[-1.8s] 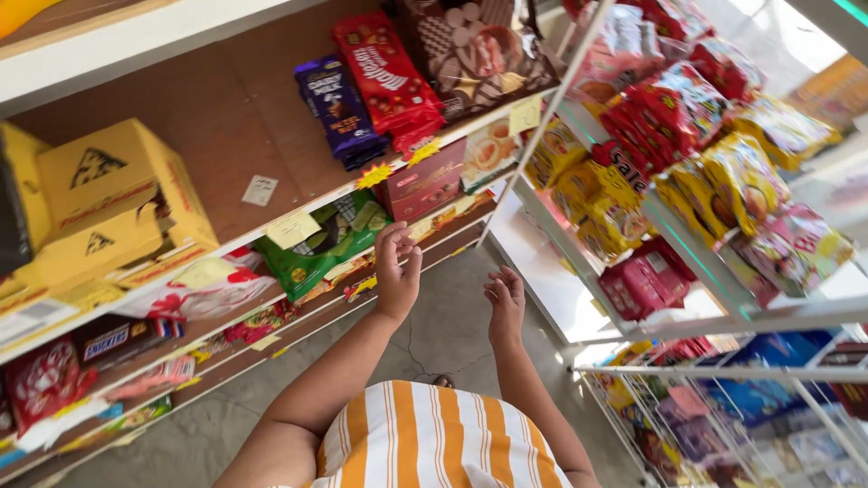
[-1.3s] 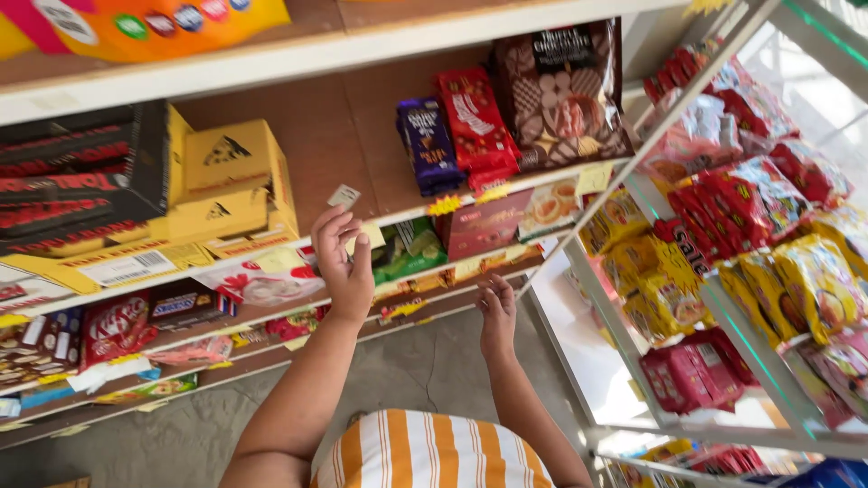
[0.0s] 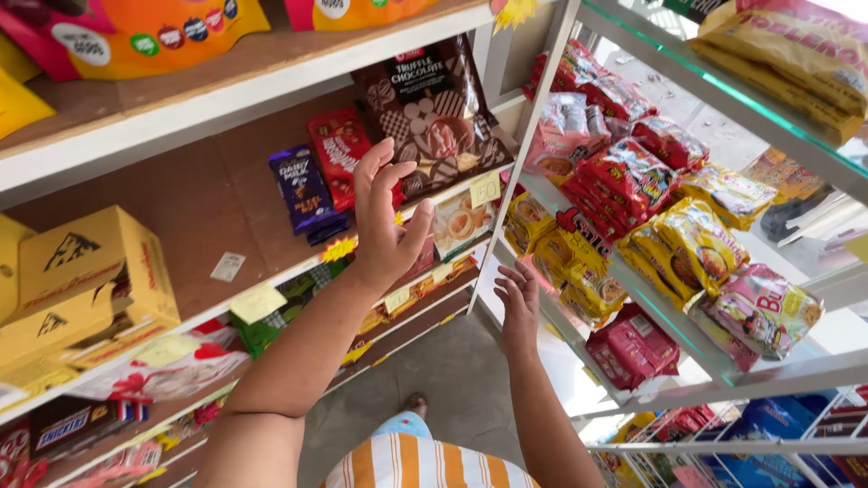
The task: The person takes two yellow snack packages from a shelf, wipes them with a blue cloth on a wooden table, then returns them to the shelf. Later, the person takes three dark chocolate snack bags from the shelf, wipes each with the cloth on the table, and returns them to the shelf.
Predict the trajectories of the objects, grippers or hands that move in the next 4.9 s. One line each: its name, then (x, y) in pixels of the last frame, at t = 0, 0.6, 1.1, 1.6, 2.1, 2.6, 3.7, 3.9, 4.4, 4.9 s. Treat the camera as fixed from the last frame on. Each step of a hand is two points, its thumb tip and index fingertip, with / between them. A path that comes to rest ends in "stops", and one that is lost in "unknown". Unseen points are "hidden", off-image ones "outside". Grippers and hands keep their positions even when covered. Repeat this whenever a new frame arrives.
Hershey's dark chocolate bag: hidden outside outside outside outside outside outside outside outside (594, 78)
Hershey's dark chocolate bag: hidden hidden hidden hidden hidden hidden hidden hidden outside (530, 79)
Hershey's dark chocolate bag: hidden hidden hidden hidden hidden hidden hidden hidden outside (519, 83)
left hand: (427, 200)/(409, 165) (505, 60)/(490, 4) outside outside outside outside outside outside (587, 19)/outside (570, 95)/(535, 55)
right hand: (510, 283)/(517, 265) (558, 73)/(576, 37) outside outside outside outside outside outside outside (610, 31)/(598, 29)

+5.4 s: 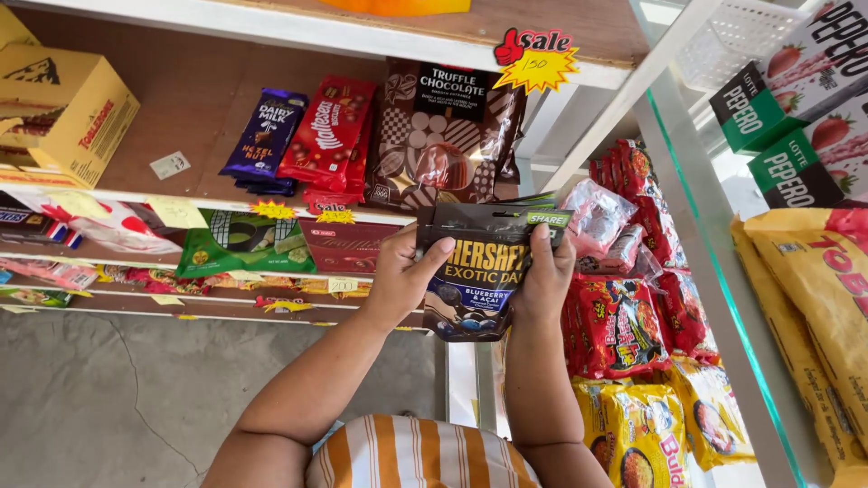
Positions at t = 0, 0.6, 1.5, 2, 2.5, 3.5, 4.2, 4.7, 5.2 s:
Hershey's dark chocolate bag: (481, 274) (192, 339) outside outside outside outside outside outside outside
Hershey's dark chocolate bag: (437, 230) outside hidden hidden hidden hidden hidden hidden hidden
Hershey's dark chocolate bag: (327, 211) (7, 330) outside outside hidden hidden hidden hidden hidden
left hand: (451, 244)/(460, 242) (102, 321)/(111, 305) outside outside outside outside outside outside unknown
right hand: (542, 228)/(532, 220) (262, 322)/(290, 245) outside outside outside outside unknown

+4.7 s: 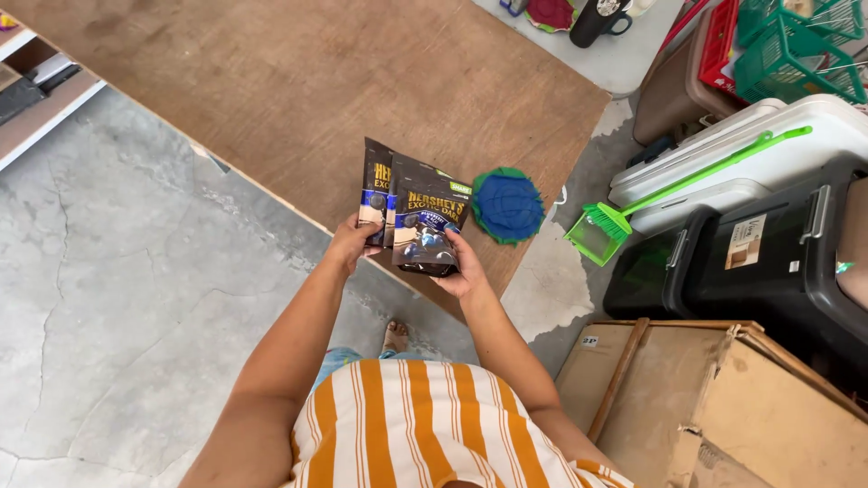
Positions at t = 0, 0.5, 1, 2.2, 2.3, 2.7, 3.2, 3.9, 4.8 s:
Hershey's dark chocolate bag: (430, 220) (422, 162) (419, 141) (436, 118) (442, 114) (453, 114) (451, 181) (448, 199) (432, 205)
Hershey's dark chocolate bag: (395, 201) (411, 96) (375, 95) stops
Hershey's dark chocolate bag: (377, 194) (367, 133) (366, 136) (321, 150) stops
blue cloth with green edge: (507, 205) (507, 205) (507, 205) (526, 190) (530, 191) (527, 186) (492, 170) (439, 188) (469, 198)
left hand: (380, 223)/(378, 217) (356, 165)/(333, 143) (390, 172)/(378, 149) (460, 183)/(449, 152) (468, 182)/(463, 143) (454, 164)/(460, 160) (402, 195)/(406, 184) (405, 195)/(395, 199) (407, 202)/(401, 201)
right hand: (448, 229)/(427, 231) (431, 185)/(443, 177) (433, 164)/(433, 160) (518, 196)/(520, 192) (519, 197)/(522, 189) (525, 195)/(524, 190) (476, 194)/(485, 189) (408, 198)/(422, 174) (446, 194)/(465, 171)

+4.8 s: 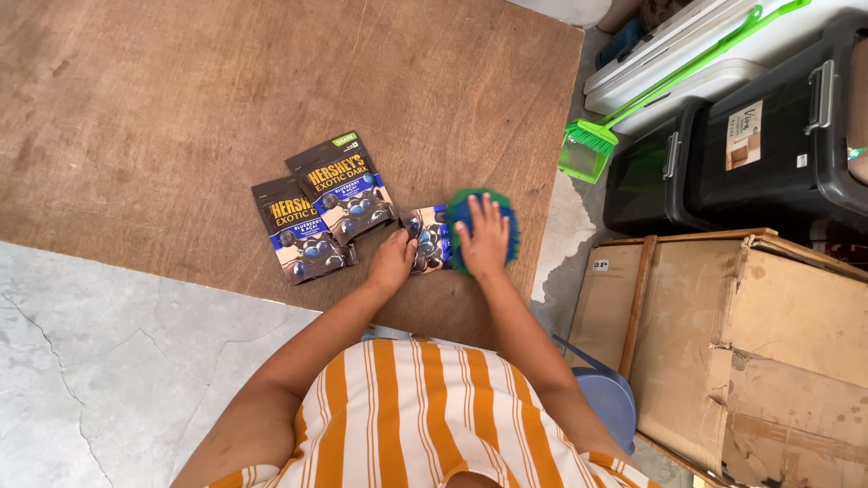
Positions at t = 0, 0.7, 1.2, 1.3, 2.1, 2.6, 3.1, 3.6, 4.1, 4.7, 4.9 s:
Hershey's dark chocolate bag: (441, 237) (432, 239) (443, 234) (437, 238) (454, 219) (460, 197) (427, 206) (417, 211) (422, 210) (403, 246) (405, 227)
blue cloth with green edge: (480, 230) (468, 226) (493, 227) (476, 231) (488, 241) (495, 224) (503, 196) (449, 194) (433, 207) (438, 194) (465, 192)
left hand: (413, 239)/(407, 239) (416, 239)/(409, 240) (413, 241)/(405, 243) (415, 242)/(407, 243) (454, 280)/(455, 277) (429, 219)/(413, 190) (396, 184)/(416, 182) (401, 189)/(427, 188) (394, 196)/(420, 192) (400, 208)/(420, 201) (383, 189)/(409, 195)
right hand: (454, 224)/(469, 196) (442, 215)/(455, 191) (471, 223)/(479, 197) (453, 226)/(462, 199) (512, 212)/(470, 206) (480, 210)/(475, 203) (517, 208)/(512, 189) (416, 228)/(429, 179) (411, 251)/(417, 193) (405, 217)/(418, 167) (462, 170)/(465, 177)

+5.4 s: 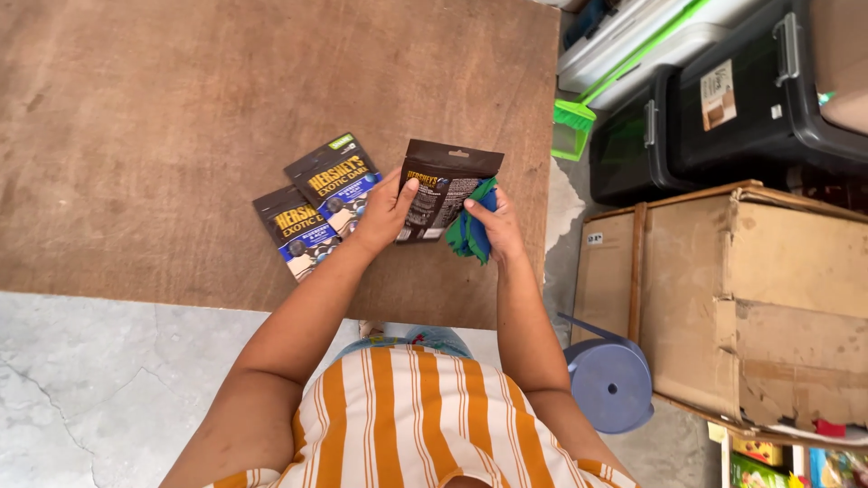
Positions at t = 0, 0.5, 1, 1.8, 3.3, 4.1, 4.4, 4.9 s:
Hershey's dark chocolate bag: (445, 191) (442, 169) (417, 209) stops
Hershey's dark chocolate bag: (338, 186) (338, 186) (326, 176) (327, 186) (273, 231) (276, 214) (258, 212) (286, 191)
blue cloth with green edge: (473, 221) (477, 188) (407, 215) (399, 217) (361, 195) (337, 225) (352, 223) (390, 251)
left hand: (412, 180)/(421, 172) (415, 173)/(418, 158) (341, 199)/(319, 183) (344, 186)/(353, 188) (335, 212)/(356, 199) (310, 205)/(340, 191) (299, 194)/(332, 183) (316, 204)/(296, 182)
right hand: (466, 201)/(469, 186) (482, 172)/(490, 158) (406, 216)/(415, 191) (401, 208)/(395, 199) (351, 223)/(350, 177) (327, 271)/(324, 219) (351, 264)/(344, 216) (410, 208)/(393, 192)

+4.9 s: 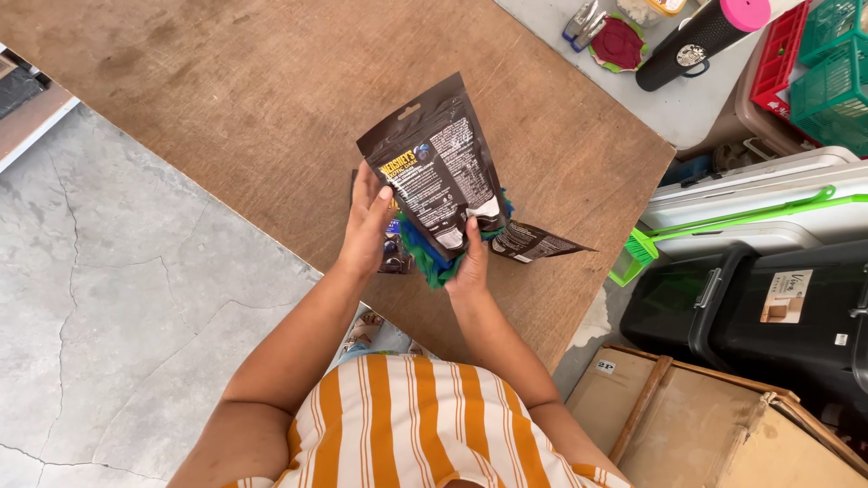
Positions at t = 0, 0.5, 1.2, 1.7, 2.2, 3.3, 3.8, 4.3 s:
Hershey's dark chocolate bag: (437, 174) (373, 169) (418, 193) (398, 183) (472, 223) (518, 235) stops
Hershey's dark chocolate bag: (391, 244) (391, 244) (391, 244) (391, 244) (391, 244) (391, 244) (383, 194) (400, 188)
blue cloth with green edge: (437, 253) (465, 219) (404, 217) (412, 225) (482, 269) (546, 266) (451, 218) (400, 217)
left hand: (387, 187)/(369, 158) (341, 166)/(359, 164) (388, 200)/(407, 187) (384, 187)/(413, 199) (478, 255)/(457, 194) (452, 221)/(447, 199) (351, 186)/(338, 170) (378, 189)/(387, 194)
right hand: (473, 219)/(456, 197) (489, 220)/(479, 200) (378, 262)/(391, 201) (381, 263)/(406, 207) (478, 258)/(478, 246) (544, 264)/(558, 250) (454, 229)/(454, 212) (368, 241)/(373, 205)

